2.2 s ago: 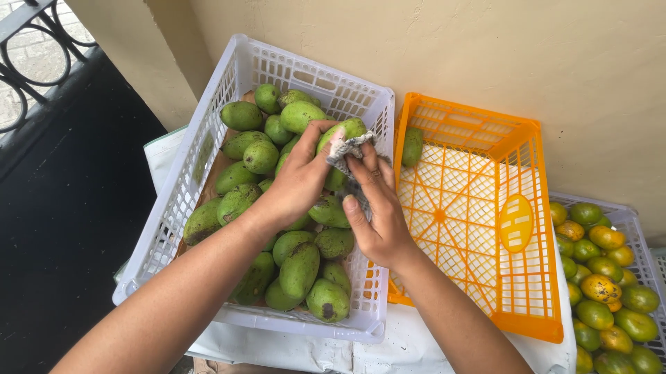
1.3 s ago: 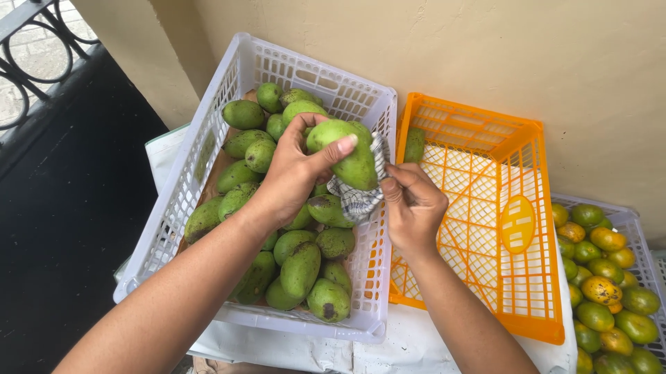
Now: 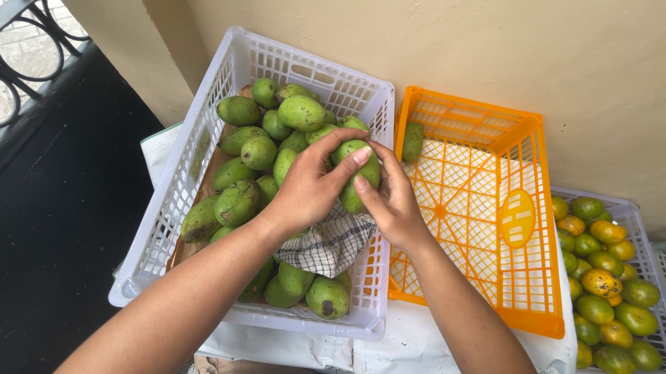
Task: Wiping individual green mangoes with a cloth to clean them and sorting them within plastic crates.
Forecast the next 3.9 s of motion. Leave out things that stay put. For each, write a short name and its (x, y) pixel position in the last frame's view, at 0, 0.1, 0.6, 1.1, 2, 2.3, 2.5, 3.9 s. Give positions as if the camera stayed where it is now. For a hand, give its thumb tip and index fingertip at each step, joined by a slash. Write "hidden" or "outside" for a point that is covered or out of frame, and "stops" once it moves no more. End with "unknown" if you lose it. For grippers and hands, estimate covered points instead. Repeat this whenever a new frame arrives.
smooth green mango: (356, 175) (356, 176) (383, 164) (429, 161) (408, 184) stops
checkered cloth: (327, 243) (327, 243) (327, 243) (343, 241) (328, 265) (327, 268) (326, 271) (317, 264)
left hand: (365, 151)/(369, 134) (357, 146)/(366, 131) (356, 152)/(365, 133) (382, 231)/(387, 196) (359, 241)/(365, 220) (358, 237)/(363, 217) (360, 225)/(360, 204) (276, 189)/(286, 160)
right hand: (360, 182)/(360, 144) (358, 182)/(361, 146) (386, 161)/(390, 133) (422, 154)/(439, 149) (403, 178)/(415, 176) (403, 178)/(416, 175) (415, 165)/(426, 160) (289, 193)/(307, 150)

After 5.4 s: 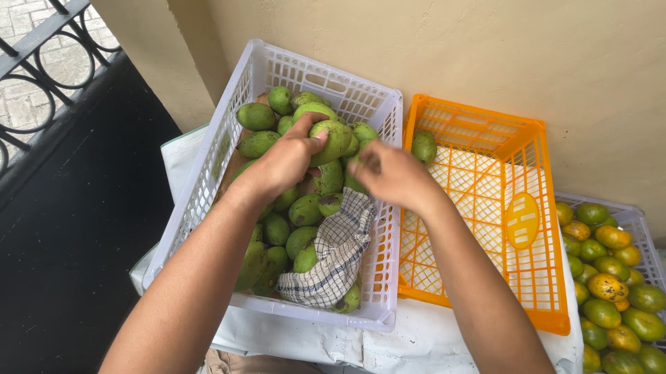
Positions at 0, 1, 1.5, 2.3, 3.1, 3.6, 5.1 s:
speckled green mango: (329, 141) (359, 157) (350, 157) (347, 150) (362, 158) (351, 150) (358, 153)
checkered cloth: (333, 255) (372, 190) (364, 187) (362, 185) (371, 174) (365, 178) (368, 188)
left hand: (319, 136)/(329, 120) (368, 166)/(356, 147) (361, 174)/(358, 141) (375, 172)/(360, 133) (373, 164)/(372, 140) (352, 140)/(352, 132) (370, 152)/(354, 135)
right hand: (358, 166)/(363, 160) (414, 162)/(414, 143) (382, 172)/(369, 145) (382, 178)/(385, 148) (390, 173)/(385, 132) (373, 175)/(371, 152) (390, 164)/(368, 145)

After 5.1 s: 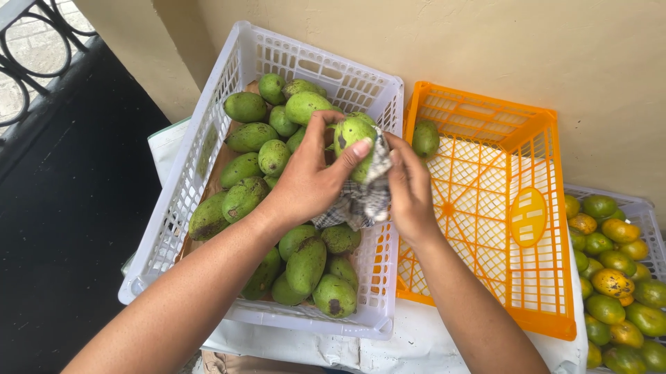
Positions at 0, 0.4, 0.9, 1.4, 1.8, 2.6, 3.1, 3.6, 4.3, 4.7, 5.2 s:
speckled green mango: (356, 145) (349, 136) (351, 140) (365, 150) (359, 148) (353, 145) (345, 143) (347, 141) (357, 149) (372, 173) (363, 162)
checkered cloth: (364, 192) (363, 169) (358, 172) (373, 180) (366, 179) (370, 185) (369, 185) (368, 164) (362, 179) (382, 195) (375, 188)
left hand: (369, 144)/(351, 125) (351, 132)/(357, 116) (337, 133)/(339, 122) (366, 156)/(367, 132) (366, 162)/(371, 123) (345, 133)/(341, 125) (346, 128)/(328, 118) (347, 132)/(350, 102) (352, 142)/(355, 135) (366, 161)/(388, 147) (370, 171)/(361, 145)
right hand: (391, 157)/(368, 135) (353, 184)/(361, 147) (352, 174)/(365, 125) (392, 167)/(404, 123) (363, 175)/(389, 125) (362, 175)/(387, 135) (377, 170)/(377, 141) (354, 179)/(360, 138) (346, 184)/(375, 128) (414, 164)/(388, 138) (395, 168)/(385, 133)

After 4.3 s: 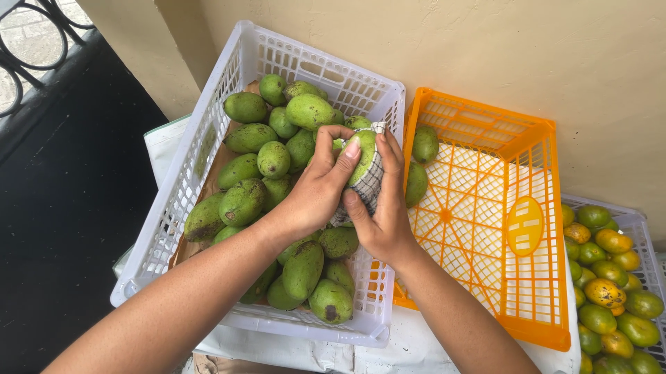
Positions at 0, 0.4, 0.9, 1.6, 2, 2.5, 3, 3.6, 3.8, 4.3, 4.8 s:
speckled green mango: (361, 155) (375, 179) (366, 167) (359, 167) (362, 194) (368, 171) (354, 151) (375, 174) (371, 185) (340, 140) (360, 167)
checkered cloth: (364, 184) (384, 201) (378, 193) (376, 173) (386, 194) (394, 189) (365, 189) (377, 196) (387, 191) (349, 182) (362, 195)
left hand: (357, 147)/(358, 140) (370, 167)/(391, 153) (373, 177)/(364, 150) (358, 156)/(378, 143) (371, 157)/(384, 166) (385, 182)/(376, 158) (343, 139)/(347, 132) (366, 172)/(388, 150) (367, 172)/(392, 154) (338, 136)/(353, 152) (375, 162)/(378, 148)
right hand: (349, 188)/(379, 133) (417, 170)/(391, 144) (398, 174)/(389, 139) (376, 182)/(382, 147) (404, 169)/(375, 149) (414, 166)/(391, 160) (354, 182)/(378, 136) (403, 168)/(380, 149) (413, 163)/(379, 155) (340, 215)/(341, 151) (380, 182)/(384, 131)

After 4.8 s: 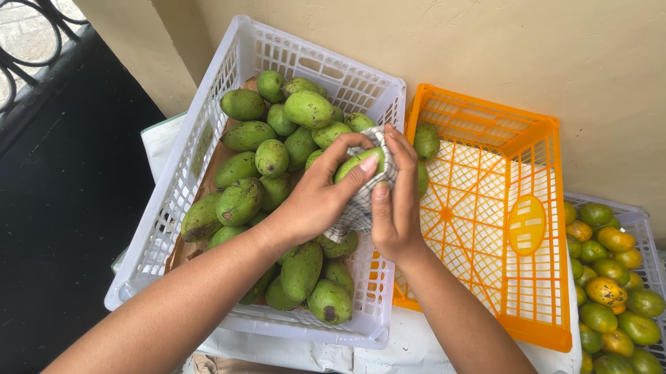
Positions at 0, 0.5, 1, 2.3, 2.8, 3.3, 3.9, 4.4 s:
speckled green mango: (360, 165) (357, 156) (349, 143) (367, 176) (344, 146) (360, 164) (351, 152) (366, 173)
checkered cloth: (362, 194) (357, 201) (369, 164) (372, 207) (371, 182) (362, 193) (359, 183) (368, 204)
left hand: (375, 160)/(378, 146) (360, 142)/(331, 128) (338, 135)/(366, 116) (379, 185)/(391, 149) (330, 123)/(334, 118) (359, 165)/(363, 136) (358, 151)/(349, 136) (370, 180)/(390, 152)
right hand: (381, 181)/(385, 128) (384, 181)/(386, 142) (353, 190)/(344, 166) (402, 167)/(391, 143) (354, 187)/(364, 161) (374, 182)/(391, 140) (357, 182)/(377, 131) (399, 172)/(380, 142)

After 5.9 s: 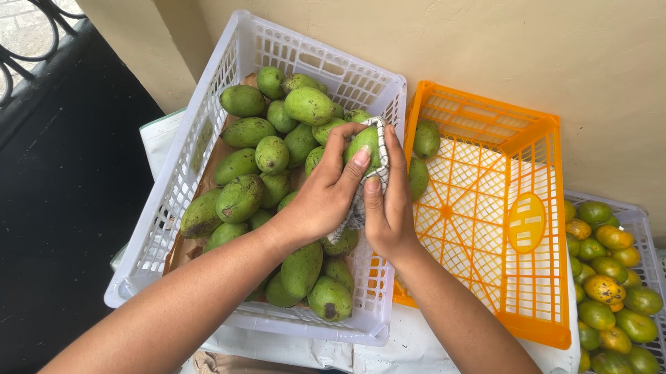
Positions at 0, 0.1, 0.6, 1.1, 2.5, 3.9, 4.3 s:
speckled green mango: (363, 149) (362, 150) (362, 157) (354, 152) (340, 148) (361, 166) (357, 139)
checkered cloth: (368, 180) (366, 181) (365, 199) (365, 179) (350, 191) (364, 198) (355, 183)
left hand: (362, 152)/(370, 126) (366, 155)/(372, 123) (373, 178)/(361, 126) (362, 178)/(364, 126) (365, 159)/(331, 120) (371, 184)/(358, 150) (333, 126)/(343, 121)
right hand: (373, 179)/(387, 129) (376, 178)/(384, 128) (391, 166)/(388, 117) (368, 180)/(381, 129) (370, 174)/(366, 131) (417, 148)/(379, 152) (366, 172)/(385, 132)

